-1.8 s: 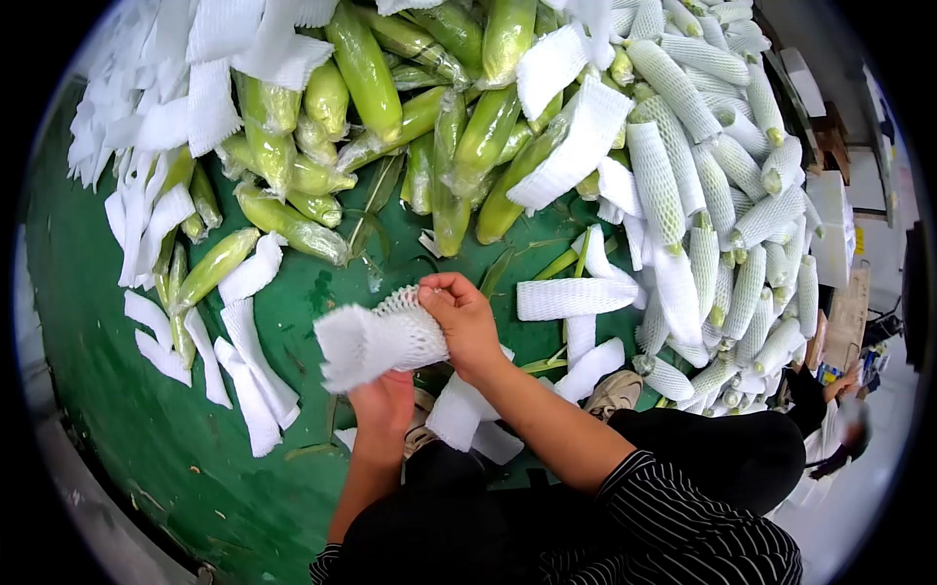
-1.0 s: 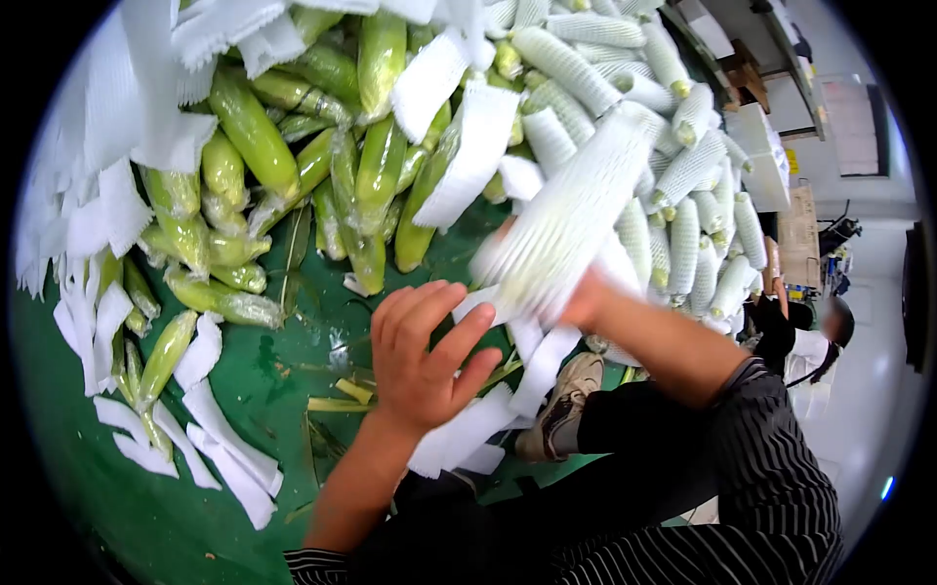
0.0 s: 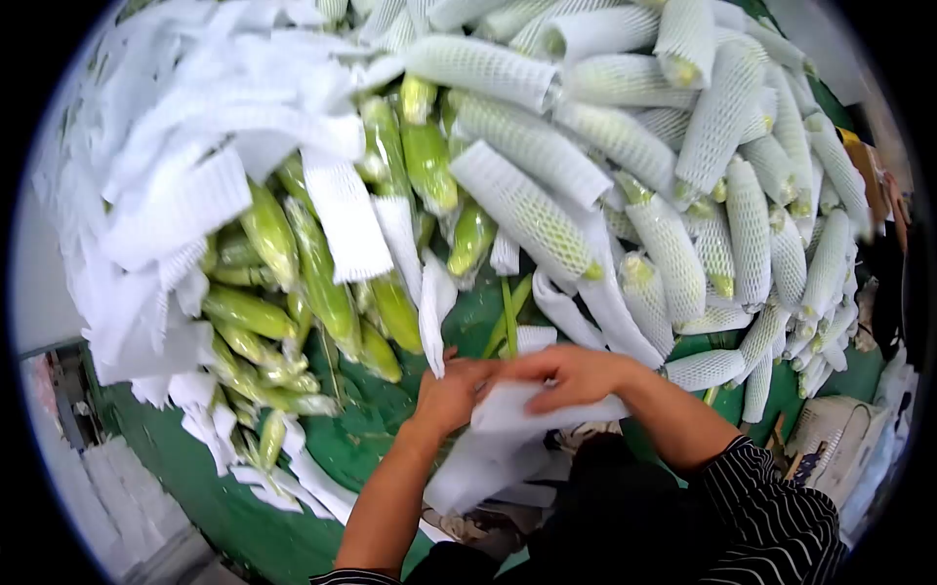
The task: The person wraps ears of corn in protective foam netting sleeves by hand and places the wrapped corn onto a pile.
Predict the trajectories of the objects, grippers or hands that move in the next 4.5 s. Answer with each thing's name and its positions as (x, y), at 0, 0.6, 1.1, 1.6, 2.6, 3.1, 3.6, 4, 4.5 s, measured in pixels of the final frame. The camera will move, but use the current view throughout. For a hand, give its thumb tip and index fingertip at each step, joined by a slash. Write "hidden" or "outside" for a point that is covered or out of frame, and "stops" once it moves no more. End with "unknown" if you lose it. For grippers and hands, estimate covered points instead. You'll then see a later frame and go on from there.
ear of corn: (397, 315) (405, 300) (410, 368) (427, 366) (461, 362) (451, 363) (501, 306) hidden hidden
white foam net sleeve: (539, 407) (482, 373) (484, 229) (423, 437) (493, 412) (439, 391) (522, 303) hidden hidden
ear of corn: (269, 234) (269, 234) (269, 234) (269, 234) (269, 234) (269, 234) (269, 234) (269, 234) (325, 391)
white foam net sleeve: hidden hidden hidden (546, 306) (546, 306) (546, 306) (507, 334) (476, 355) (480, 356)
left hand: (489, 375)/(486, 370) (437, 303)/(388, 289) (460, 363)/(389, 338) (473, 370)/(469, 348) (417, 375)/(434, 341) (409, 351)/(428, 332) (392, 349)/(368, 354) (298, 304)/(292, 292) (327, 369)/(315, 363)
right hand: (530, 410)/(496, 388) (514, 362)/(532, 345) (570, 249)/(567, 239) (477, 317)/(448, 303) (469, 318)/(457, 317) (462, 310)/(450, 316) (479, 310)/(447, 330) (493, 324)/(476, 297) (551, 314)/(538, 297)

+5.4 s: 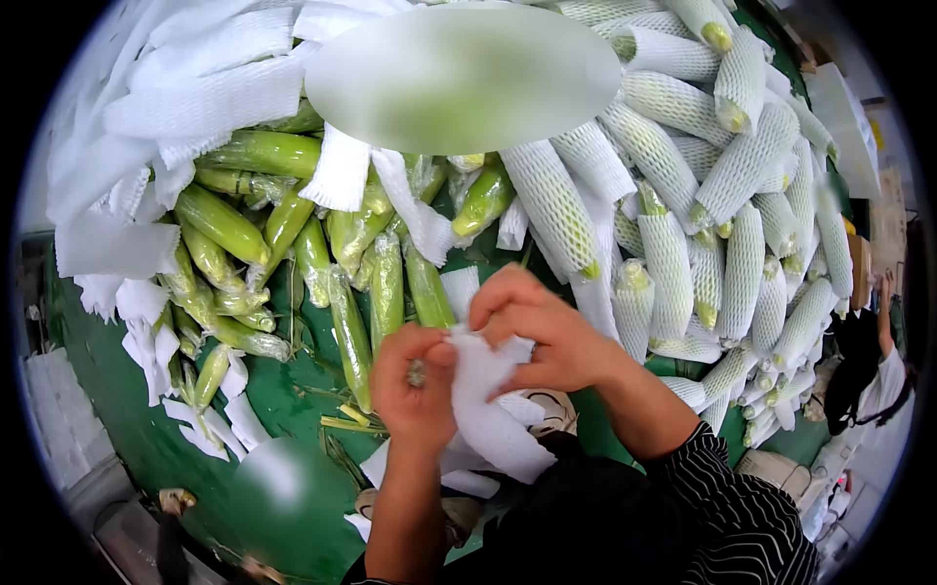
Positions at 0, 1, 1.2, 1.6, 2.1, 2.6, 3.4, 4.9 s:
ear of corn: (416, 373) (490, 361) (476, 357) (487, 335) (547, 257) hidden hidden hidden
white foam net sleeve: (490, 402) (608, 286) (558, 308) (517, 353) (542, 263) hidden hidden hidden
ear of corn: (427, 290) (427, 290) (427, 290) (427, 290) (427, 290) (425, 304) (423, 326) (457, 366)
white foam net sleeve: (413, 208) (413, 208) (413, 208) (413, 208) (413, 208) (383, 187) (472, 377) (462, 362)
left hand: (453, 342)/(444, 337) (522, 367)/(521, 330) (449, 361)/(466, 317) (441, 341)/(465, 320) (468, 338)/(461, 318) (474, 271)/(459, 243) (428, 310)/(434, 325) (416, 365)/(440, 340)
right hand: (493, 390)/(478, 338) (561, 269)/(528, 257) (522, 297)/(508, 290) (516, 291)/(502, 289) (534, 293)/(512, 282) (397, 222)/(400, 157) (472, 377)/(470, 317) (470, 316)/(460, 315)

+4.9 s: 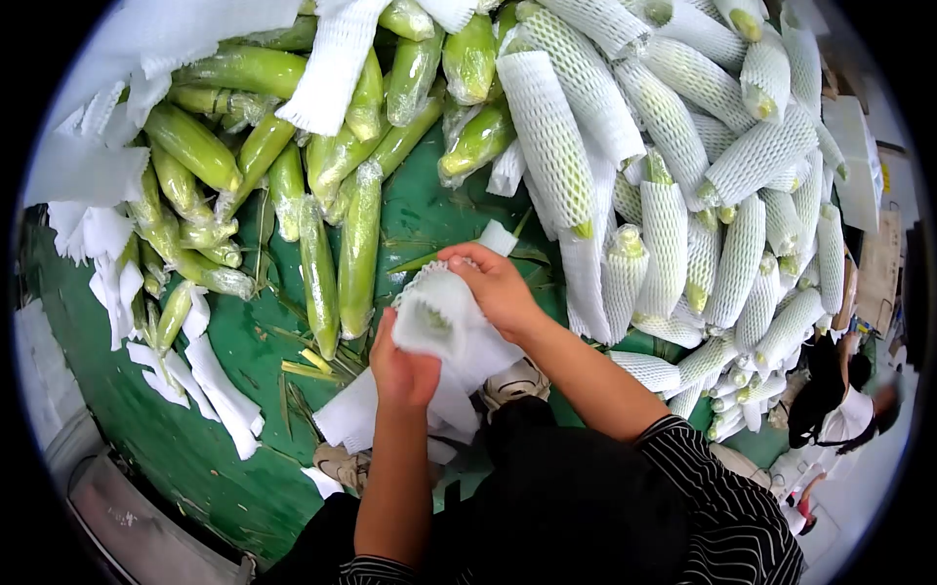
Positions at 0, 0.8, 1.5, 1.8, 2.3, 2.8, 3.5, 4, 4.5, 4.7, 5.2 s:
ear of corn: (359, 252) (367, 205) (453, 296) (459, 284) (446, 306) (808, 66) hidden hidden hidden hidden hidden
white foam net sleeve: (490, 351) (474, 307) (483, 387) (483, 357) (446, 313) (810, 71) hidden hidden hidden hidden hidden
ear of corn: (318, 278) (318, 278) (318, 278) (318, 278) (318, 278) (313, 237) (409, 287) (414, 310) (451, 301) (452, 303) (453, 308)
white foam net sleeve: hidden hidden hidden hidden hidden (478, 315) (490, 329) (477, 347) (527, 300) (641, 414) (477, 325)
left hand: (385, 310)/(414, 285) (384, 217)/(374, 193) (469, 298)/(455, 269) (481, 336)/(489, 296) (418, 326)/(424, 307) (335, 234)/(296, 229) (460, 275)/(439, 220) (453, 301)/(442, 280) (450, 302)/(449, 277) (473, 320)/(486, 294) (411, 326)/(441, 290)
right hand: (451, 261)/(439, 259) (476, 276)/(485, 241) (533, 350)/(564, 323) (498, 276)/(486, 213) (456, 280)/(446, 279) (556, 187)/(536, 140) (499, 261)/(493, 225) (494, 307)/(500, 270) (615, 218)/(601, 205) (511, 306)/(496, 254) (484, 258)/(466, 256)

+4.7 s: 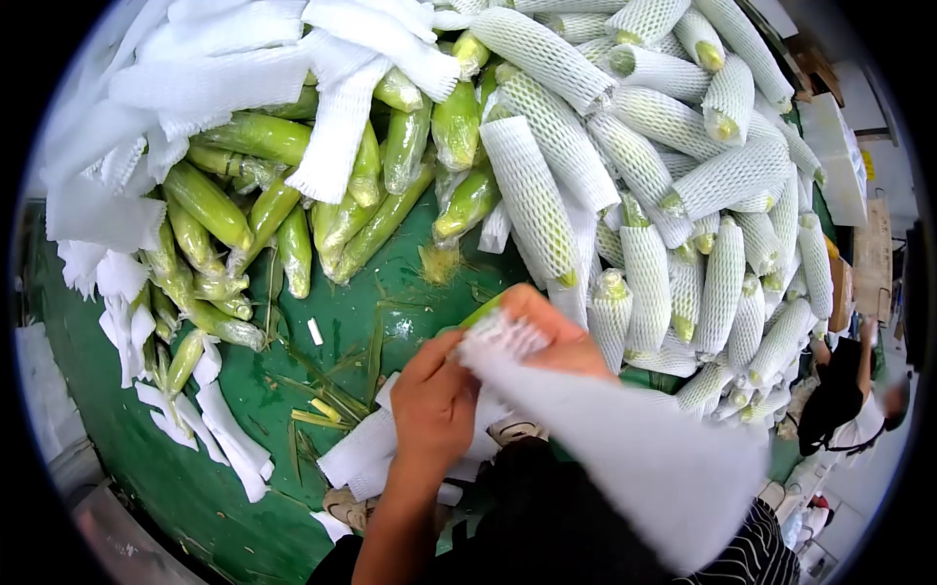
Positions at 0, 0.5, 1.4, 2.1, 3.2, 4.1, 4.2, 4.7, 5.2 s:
white foam net sleeve: (622, 439) (473, 371) hidden hidden hidden hidden hidden hidden hidden
ear of corn: (467, 205) (467, 205) (467, 205) (371, 381) (423, 365) (459, 374) (478, 359) (432, 350) outside
white foam net sleeve: hidden hidden (478, 399) (468, 410) (478, 393) (537, 377) (492, 381) (438, 354) hidden
left hand: (468, 367)/(478, 344) (415, 375)/(440, 342) (469, 232)/(459, 187) (434, 315)/(425, 302) (468, 363)/(434, 337) (444, 379)/(461, 347) (438, 364)/(460, 346) (427, 355)/(427, 339) (436, 302)/(429, 288)
right hand: (498, 353)/(484, 309) (477, 312)/(460, 311) (530, 318)/(501, 298) (491, 396)/(472, 394) (492, 363)/(508, 327) (514, 314)/(496, 310) (507, 315)/(492, 313) (466, 334)/(456, 333) (733, 46)/(646, 17)

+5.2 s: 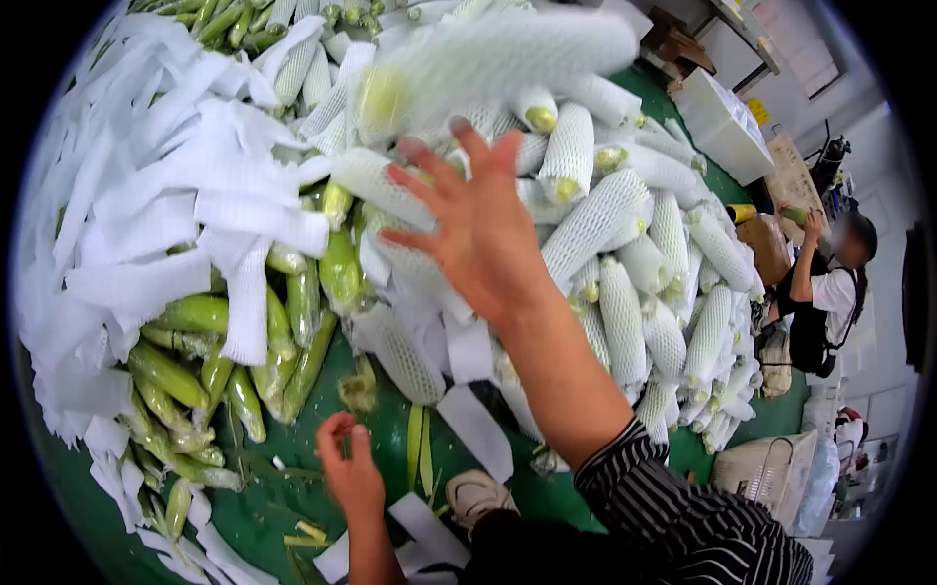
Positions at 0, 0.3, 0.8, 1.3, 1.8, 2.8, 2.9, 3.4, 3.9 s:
corn ear in foam net: (398, 352) (379, 337) (424, 214) hidden hidden hidden hidden hidden hidden
ear of corn: (307, 369) (307, 369) (307, 369) (307, 369) (307, 369) (396, 434) (377, 448) (340, 475) (365, 487)
white foam net sleeve: (476, 431) (476, 431) (476, 431) (463, 418) (439, 427) (431, 460) (423, 468) (362, 526) (394, 476)
left hand: (358, 428)/(350, 417) (403, 467)/(397, 461) (390, 469)/(382, 462) (350, 411)/(331, 401) (331, 412)/(290, 402) (414, 417)/(394, 388) (398, 424)/(384, 406) (336, 480)/(318, 462) (345, 513)/(354, 482)
right hand: (494, 150)/(429, 151) (376, 373)/(396, 307) (465, 177)/(477, 140) (462, 428)/(469, 383) (433, 430)/(437, 395) (428, 385)/(410, 385) (415, 399)/(390, 397) (396, 473)/(395, 457) (378, 437)/(367, 436)

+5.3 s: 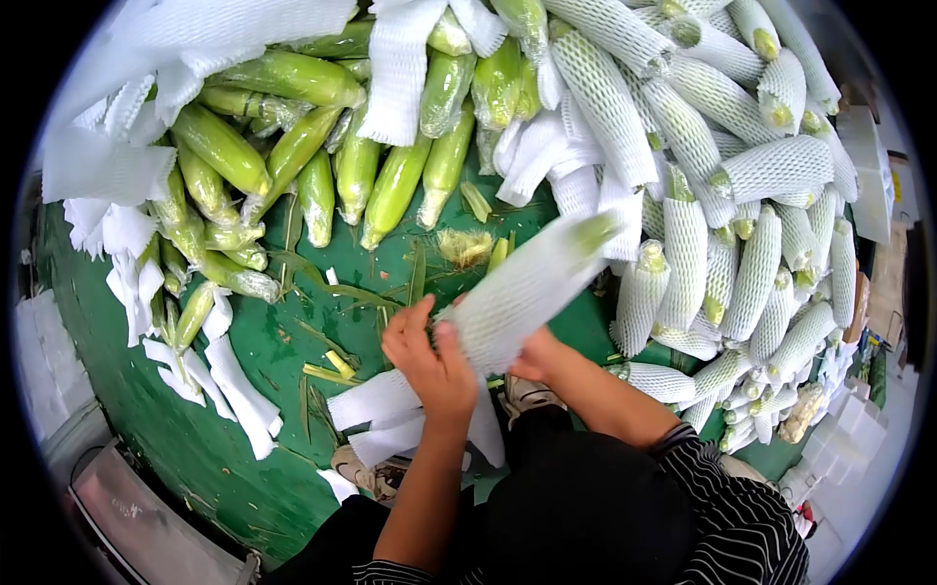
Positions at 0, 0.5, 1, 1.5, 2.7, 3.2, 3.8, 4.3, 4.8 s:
ear of corn: (394, 187) (413, 154) (376, 319) (454, 344) (394, 304) (709, 87) (737, 89) hidden hidden
white foam net sleeve: (486, 427) (474, 411) (458, 400) (481, 427) (425, 293) (720, 77) (764, 86) hidden hidden
ear of corn: (445, 164) (445, 164) (445, 164) (445, 164) (445, 164) (459, 134) (413, 326) (398, 328) (401, 324)
left hand: (441, 320)/(421, 302) (436, 171)/(398, 151) (406, 302)/(383, 287) (492, 332)/(483, 309) (433, 311)/(433, 284) (479, 156)/(451, 127) (439, 334)/(405, 283) (414, 315)/(399, 329) (404, 325)/(385, 282)
right hand: (497, 290)/(463, 301) (461, 378)/(459, 353) (468, 370)/(469, 356) (494, 352)/(490, 331) (486, 251)/(453, 255) (625, 171)/(615, 164) (712, 112)/(680, 101) (498, 247)/(511, 206) (572, 127)/(567, 82)

